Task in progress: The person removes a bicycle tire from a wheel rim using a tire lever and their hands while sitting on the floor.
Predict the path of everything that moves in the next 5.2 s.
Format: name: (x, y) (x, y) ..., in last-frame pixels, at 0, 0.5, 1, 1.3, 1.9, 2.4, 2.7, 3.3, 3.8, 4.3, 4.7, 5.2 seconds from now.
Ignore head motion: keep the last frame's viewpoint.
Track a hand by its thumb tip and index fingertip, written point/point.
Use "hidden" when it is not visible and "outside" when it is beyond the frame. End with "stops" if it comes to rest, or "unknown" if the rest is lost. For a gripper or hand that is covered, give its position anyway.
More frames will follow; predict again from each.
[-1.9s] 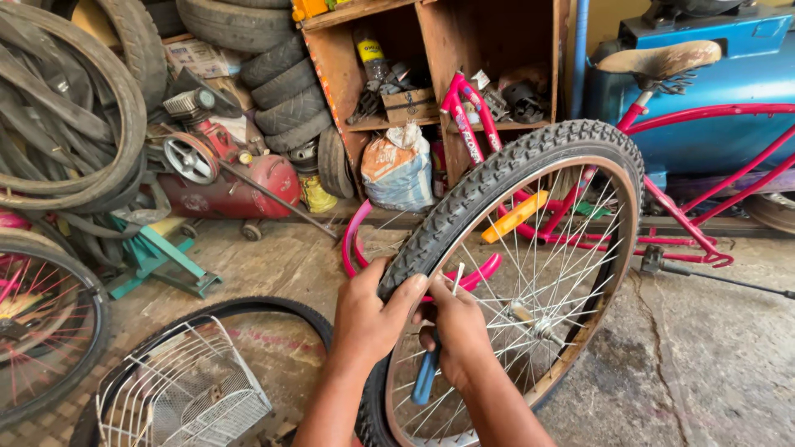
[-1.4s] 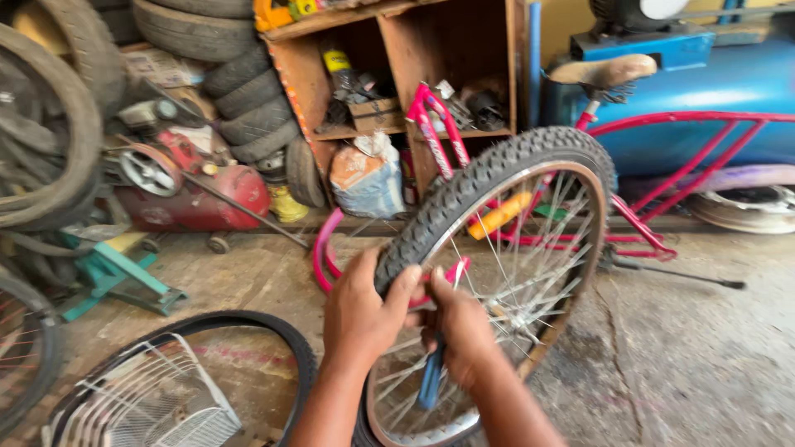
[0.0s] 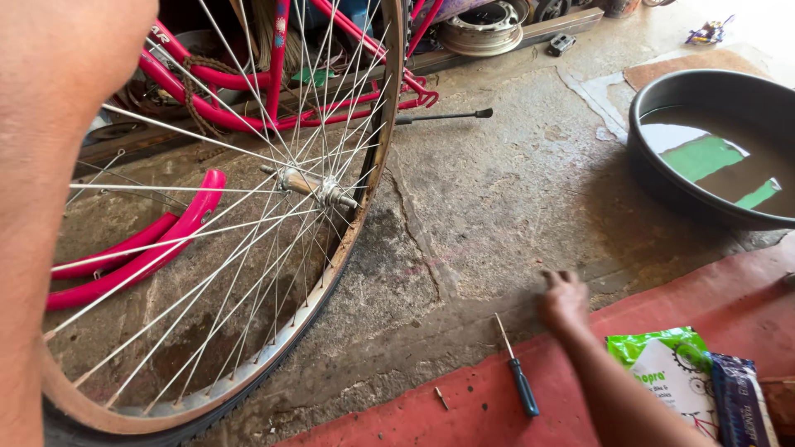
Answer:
bicycle wheel with knobby black tire: hidden hidden (234, 174) (176, 178) (69, 287) (13, 294) outside (22, 290) (36, 288) (19, 283) (5, 284) outside
small metal valve core: (441, 397) (441, 397) hidden hidden hidden outside outside hidden hidden hidden hidden hidden
right hand: (534, 286)/(540, 263) (471, 312)/(468, 312) (418, 379)/(428, 379) (345, 262)/(347, 263) (16, 276)/(11, 276) (6, 263)/outside outside outside outside outside outside outside

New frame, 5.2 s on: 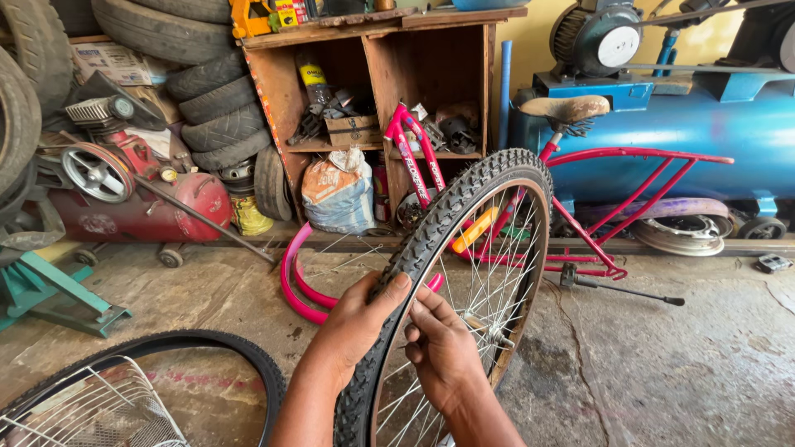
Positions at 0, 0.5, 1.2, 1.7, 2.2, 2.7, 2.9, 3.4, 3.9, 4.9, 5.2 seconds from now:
bicycle wheel with knobby black tire: (457, 313) (456, 318) (455, 317) (454, 315) (456, 316) (460, 318) (459, 318) (482, 302) (535, 356) (538, 334) (576, 318)
left hand: (403, 275)/(410, 286) (399, 281)/(415, 295) (404, 285)/(383, 278) (396, 290)/(379, 283) (402, 290)/(382, 281) (403, 287)/(384, 279) (403, 287)/(384, 278) (483, 261)/(447, 247) (513, 260)/(487, 246) (513, 277)/(471, 254) (589, 250)/(552, 225)
right hand: (418, 305)/(411, 291) (416, 297)/(401, 302) (407, 299)/(387, 299) (400, 294)/(381, 298) (404, 293)/(384, 298) (410, 296)/(387, 293) (409, 293)/(386, 294) (497, 260)/(472, 264) (593, 302)/(601, 251) (603, 220)/(632, 152) (583, 265)/(578, 179)

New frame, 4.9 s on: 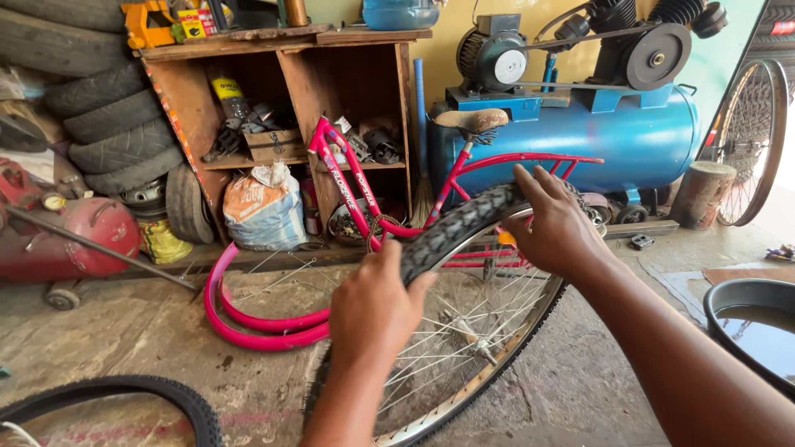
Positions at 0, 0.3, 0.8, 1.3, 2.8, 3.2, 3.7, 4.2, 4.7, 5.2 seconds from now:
bicycle wheel with knobby black tire: (457, 323) (486, 303) (520, 288) (565, 289) (521, 320) (490, 315) (426, 315) (429, 305) (444, 309) (469, 317)
smartphone: hidden hidden hidden hidden hidden hidden (466, 265) (370, 309) (390, 306) (456, 293)
left hand: (432, 275)/(394, 258) (491, 244)/(460, 225) (527, 243)/(501, 217) (576, 234)/(551, 208) (504, 254)/(479, 231) (448, 267)/(421, 235) (343, 302)/(316, 276) (347, 311)/(314, 271) (362, 301)/(340, 266) (420, 286)/(405, 253)
right hand: (501, 218)/(516, 160) (488, 258)/(477, 185) (542, 235)/(546, 162) (786, 275)/(762, 207) unknown

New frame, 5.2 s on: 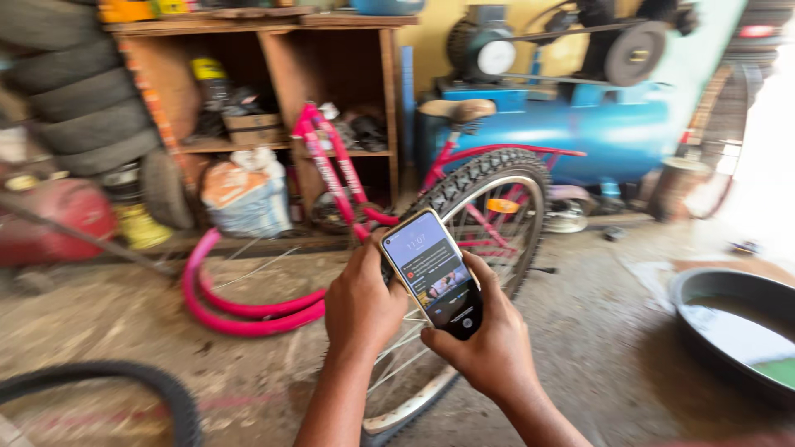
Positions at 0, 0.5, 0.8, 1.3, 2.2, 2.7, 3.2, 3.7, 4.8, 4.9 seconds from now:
bicycle wheel with knobby black tire: (447, 298) (567, 316) (710, 309) (627, 304) (516, 297) (486, 279) (471, 289) (441, 281) (414, 284) (416, 284)
blue-handled screwdriver: outside outside outside outside outside outside (556, 215) (361, 249) (316, 362) (315, 361)
smartphone: (435, 274) outside hidden hidden hidden hidden hidden hidden hidden hidden
left hand: (400, 268)/(385, 236) (591, 258)/(569, 217) outside outside (484, 237)/(478, 218) (442, 219)/(424, 189) (423, 247)/(384, 235) (314, 300)/(279, 276) (264, 299)/(265, 300) (266, 298)/(267, 300)
right hand: (429, 333)/(469, 255) outside unknown

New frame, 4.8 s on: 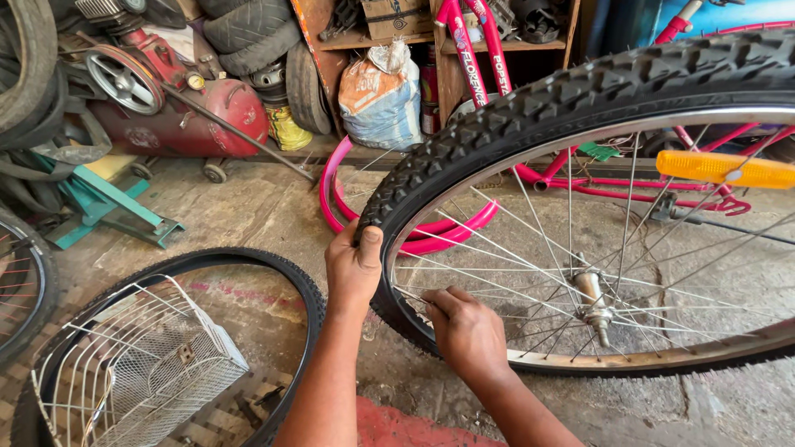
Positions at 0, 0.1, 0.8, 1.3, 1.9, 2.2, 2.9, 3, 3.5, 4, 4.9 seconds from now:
bicycle wheel with knobby black tire: (584, 236) (587, 236) (601, 246) (602, 219) (531, 236) (553, 233) (597, 224) (596, 226) (600, 224) (616, 221) (598, 223)
blue-handled screwdriver: (432, 308) (432, 308) (404, 323) (446, 303) hidden hidden (456, 288) (452, 290) (448, 299) (455, 319) (489, 358)
left hand: (378, 227)/(381, 224) (380, 226)/(384, 224) (391, 220)/(381, 246) (440, 253)/(404, 229) (425, 261)/(399, 237) (452, 251)/(420, 230) (437, 256)/(409, 222) (433, 259)/(407, 220) (435, 261)/(414, 221) (452, 258)/(427, 218) (446, 269)/(424, 221)
right hand: (430, 306)/(426, 299) (428, 304)/(424, 297) (411, 331)/(400, 300) (443, 301)/(426, 285) outside outside (460, 290)/(446, 278) (457, 294)/(443, 280) (449, 303)/(434, 290) (446, 317)/(434, 297) (449, 325)/(427, 295)

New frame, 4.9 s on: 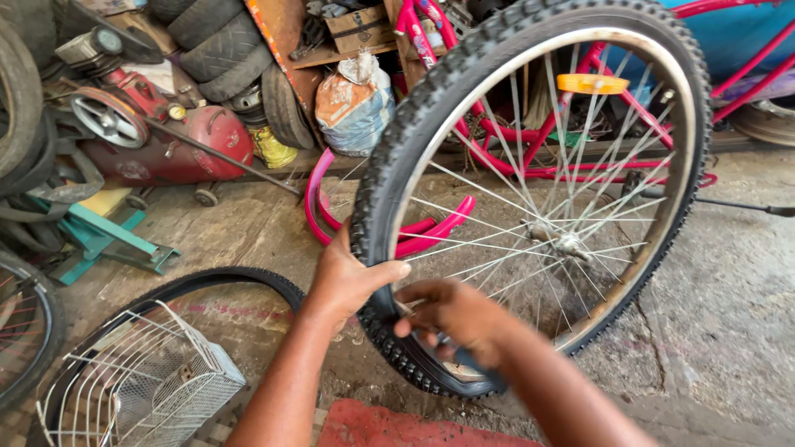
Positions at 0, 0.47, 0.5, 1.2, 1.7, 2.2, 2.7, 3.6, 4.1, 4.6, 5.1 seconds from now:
bicycle wheel with knobby black tire: (540, 211) (551, 215) (550, 216) (515, 318) (512, 308) (511, 275) (525, 296) (508, 286) (495, 280) (508, 283) (535, 300)
blue-handled screwdriver: (453, 348) (423, 341) (430, 342) (455, 327) (554, 226) (450, 261) (438, 252) (513, 249) (446, 194) (441, 189) hidden
left hand: (405, 268)/(383, 226) (400, 266)/(383, 231) (401, 266)/(385, 230) (456, 216)/(403, 134) (404, 224)/(380, 168) (397, 170)/(360, 159) (394, 218)/(351, 157) (420, 212)/(366, 141) (414, 177)/(377, 119) (401, 184)/(388, 118) (513, 211)/(483, 122)
right hand: (412, 320)/(395, 295) (403, 323)/(390, 298) (405, 321)/(392, 299) (405, 257)/(391, 253) (482, 178)/(489, 197) (430, 178)/(422, 185) (419, 183)/(422, 186) (491, 148)/(471, 167) (435, 187)/(432, 193) (433, 184)/(424, 191) (579, 144)/(589, 159)

